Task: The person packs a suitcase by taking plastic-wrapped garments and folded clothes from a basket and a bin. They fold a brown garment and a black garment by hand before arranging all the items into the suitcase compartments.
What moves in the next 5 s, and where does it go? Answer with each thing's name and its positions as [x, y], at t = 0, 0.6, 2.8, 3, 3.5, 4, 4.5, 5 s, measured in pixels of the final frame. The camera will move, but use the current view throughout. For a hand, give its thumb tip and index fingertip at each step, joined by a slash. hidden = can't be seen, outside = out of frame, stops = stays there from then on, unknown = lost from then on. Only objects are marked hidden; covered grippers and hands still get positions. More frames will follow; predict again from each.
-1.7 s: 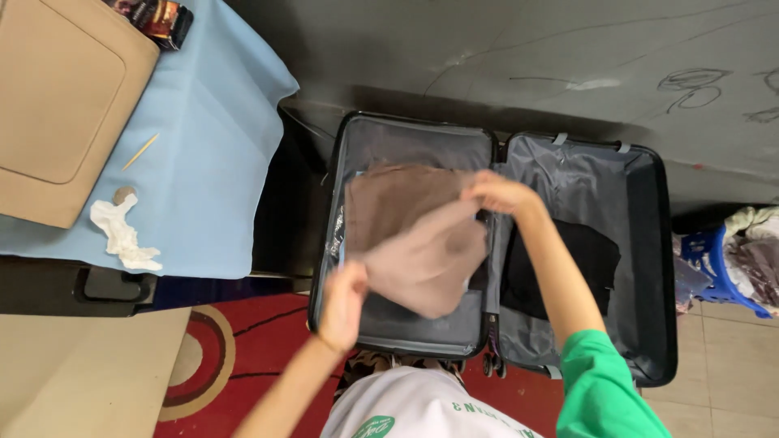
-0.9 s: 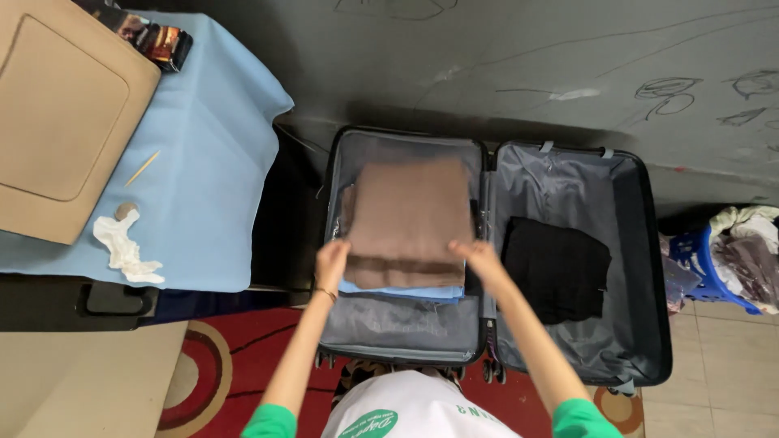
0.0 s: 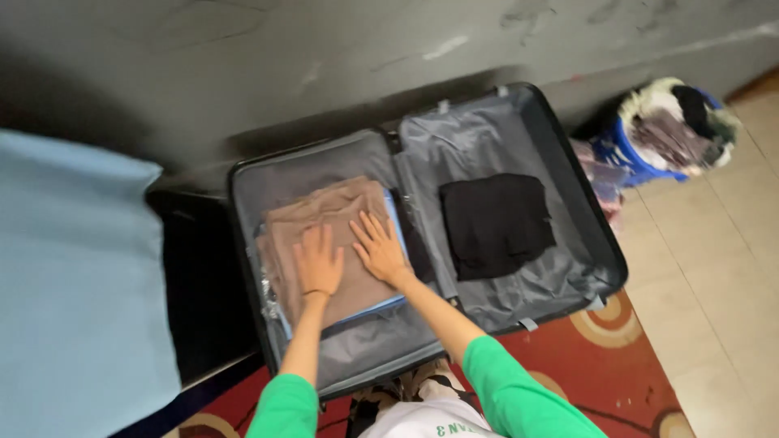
brown garment: [337, 259] [346, 340] stops
black garment: [497, 225] [523, 220] [558, 125] [561, 122] [465, 397] [464, 295] [376, 287] [404, 262]
left hand: [339, 249]/[325, 224] [473, 240]/[454, 220] [298, 222]/[295, 205] [367, 258]/[376, 231] [378, 310]/[363, 282] [264, 323]/[260, 320] [234, 284]/[235, 279] [383, 259]/[376, 253]
right hand: [357, 244]/[354, 217] [530, 254]/[542, 251] unknown

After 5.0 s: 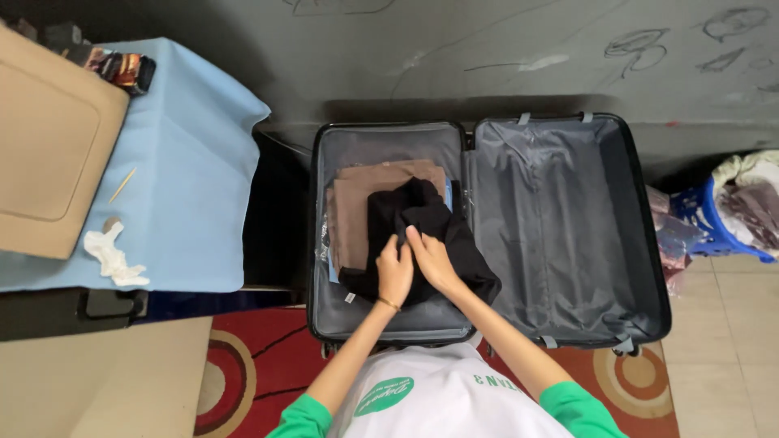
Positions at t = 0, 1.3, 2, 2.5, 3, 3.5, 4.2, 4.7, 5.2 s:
black garment: [420, 241] [469, 154] [459, 154] [403, 222] [408, 202] [411, 197] [416, 229] [383, 155] [392, 218]
left hand: [406, 240]/[402, 234] [300, 152]/[295, 145] [231, 168]/[220, 161] [288, 181]/[279, 174] [317, 176]/[300, 158] [303, 169]/[289, 150] [387, 216]/[387, 162] [323, 202]/[334, 188] [349, 278]/[352, 267]
right hand: [409, 234]/[415, 241] [636, 62]/[637, 55] [648, 109]/[661, 96] [506, 162]/[504, 162] [493, 165]/[494, 167] [514, 155]/[508, 151] [419, 176]/[419, 148] [443, 197]/[437, 182] [434, 274]/[430, 264]

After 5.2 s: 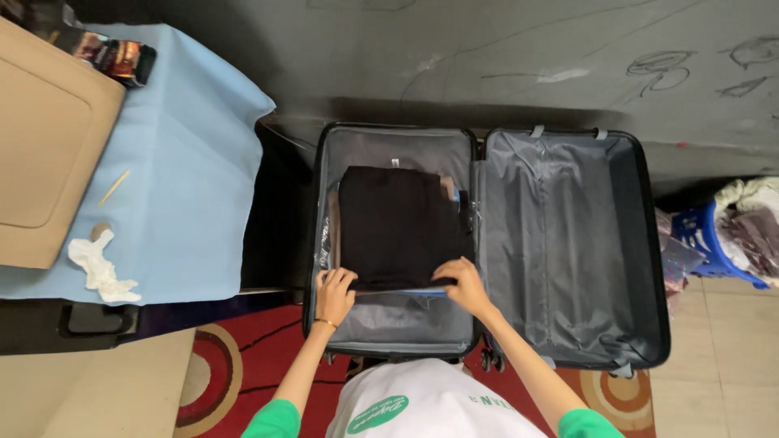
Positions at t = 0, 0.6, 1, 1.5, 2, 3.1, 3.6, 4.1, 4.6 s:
brown garment: [337, 231] [337, 231] [375, 224] [428, 214] [474, 223] [382, 244] [387, 240] [492, 258] [487, 260]
black garment: [399, 227] [399, 232] [403, 233] [473, 267] [425, 272] [427, 267] [424, 266] [493, 244] [492, 250]
stack of folded lilac, blue and brown clothes: [402, 274] [401, 250] [406, 245] [457, 247] [431, 273] [430, 272] [430, 271] [444, 266] [444, 269]
left hand: [351, 287]/[355, 276] [368, 248]/[331, 244] [379, 245]/[373, 250] [443, 273]/[421, 252] [402, 283]/[399, 288] [408, 274]/[406, 280] [412, 277]/[406, 282] [457, 302]/[447, 265] [463, 321]/[454, 293]
right hand: [440, 288]/[436, 278] [427, 229]/[458, 226] [436, 232]/[439, 233] [490, 252]/[489, 241] [465, 278]/[496, 237] [468, 297]/[476, 244] [444, 289]/[435, 279] [473, 265]/[454, 265] [441, 273]/[448, 280]

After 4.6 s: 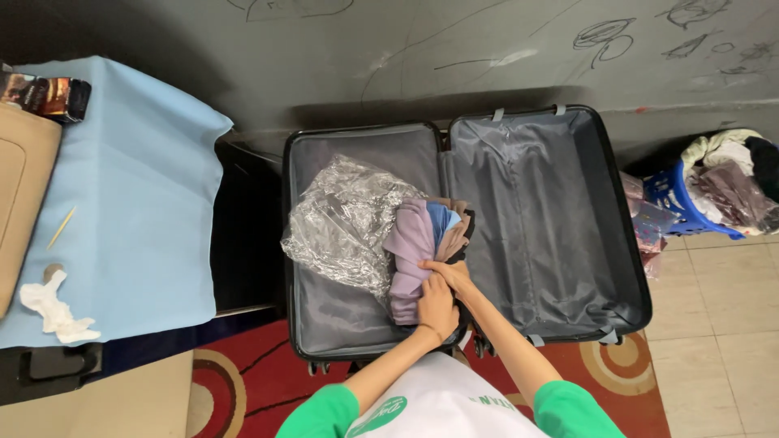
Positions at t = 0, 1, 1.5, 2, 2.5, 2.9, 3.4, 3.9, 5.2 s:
brown garment: [453, 241] [450, 247] [489, 246] [512, 250] [538, 255] [560, 260] [452, 228] [389, 208] [460, 202]
black garment: [466, 231] [463, 241] hidden hidden hidden hidden hidden [417, 173] hidden
stack of folded lilac, blue and brown clothes: [422, 258] [428, 267] [454, 259] [535, 271] [514, 271] [504, 274] [431, 279] [375, 207] [419, 216]
clear plastic bag: [347, 225] [347, 225] [347, 225] [371, 241] [368, 234] [348, 218] [348, 204] [367, 165] [417, 200]
left hand: [449, 305]/[436, 280] [421, 307]/[421, 223] [430, 276]/[413, 229] [303, 221]/[287, 214] [415, 289]/[423, 253] [374, 256]/[386, 242] [378, 242]/[398, 198] [436, 290]/[458, 268] [371, 281]/[381, 270]
right hand: [421, 263]/[430, 268] [416, 271]/[422, 269] [440, 267]/[442, 260] [494, 270]/[487, 268] [527, 278]/[505, 282] [499, 287]/[478, 279] [431, 292]/[423, 252] [399, 241]/[413, 224] [429, 208]/[424, 213]

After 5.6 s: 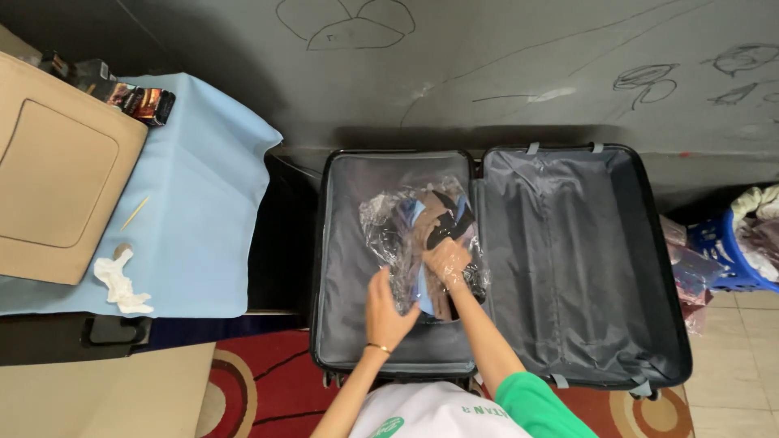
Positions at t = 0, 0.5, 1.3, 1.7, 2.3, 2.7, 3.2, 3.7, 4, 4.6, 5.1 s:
brown garment: [428, 225] [389, 220] [381, 238] [374, 213] [334, 207] [345, 222] stops
black garment: [450, 225] [422, 214] [418, 224] [428, 223] [402, 219] stops
stack of folded lilac, blue and brown clothes: [426, 249] [402, 234] [389, 244] [391, 233] [387, 225] [394, 228] stops
clear plastic bag: [424, 247] [412, 238] [405, 241] [412, 234] [404, 232] [409, 237] [410, 240] [410, 235] [406, 238] [416, 250] [405, 241]
left hand: [408, 297]/[389, 268] [483, 289]/[494, 277] [417, 293]/[421, 280] [416, 298]/[418, 283] [405, 299]/[407, 283] [394, 302]/[394, 284] [386, 308]/[389, 293] [389, 314]/[391, 300] [379, 316]/[372, 308] [377, 328]/[375, 323] [367, 334]/[364, 320]
right hand: [430, 245]/[444, 247] [411, 243]/[422, 247] [425, 235]/[435, 231] [390, 240]/[401, 225] [354, 245]/[357, 213] [400, 211]/[403, 189] [365, 262]/[362, 242] [355, 251]/[358, 220] [364, 266]/[360, 231] [409, 311]/[390, 271] [421, 317]/[413, 280]

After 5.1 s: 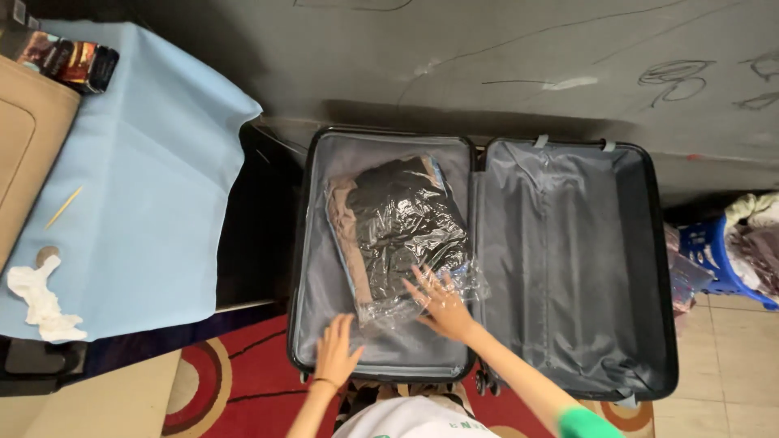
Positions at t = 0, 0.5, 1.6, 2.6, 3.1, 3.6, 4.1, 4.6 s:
brown garment: [349, 241] [349, 241] [560, 198] [570, 164] [570, 175] stops
black garment: [408, 229] [408, 229] [583, 239] [593, 212] [603, 200] stops
stack of folded lilac, blue and brown clothes: [397, 234] [397, 234] [574, 238] [589, 208] [597, 196] stops
clear plastic bag: [402, 241] [399, 243] [566, 251] [587, 218] [575, 205] [598, 203] stops
left hand: [353, 335]/[350, 320] [350, 336]/[381, 307] [509, 219]/[489, 211] [554, 229]/[544, 189] [537, 284]/[551, 260] [584, 269]/[589, 246] [616, 284]/[614, 270] [678, 300]/[675, 290]
right hand: [412, 321]/[406, 283] [425, 278]/[424, 253] [608, 236]/[615, 249] [562, 227]/[580, 198] [559, 269]/[569, 242] [650, 264]/[646, 265] [617, 267]/[609, 268] [675, 281]/[649, 284]

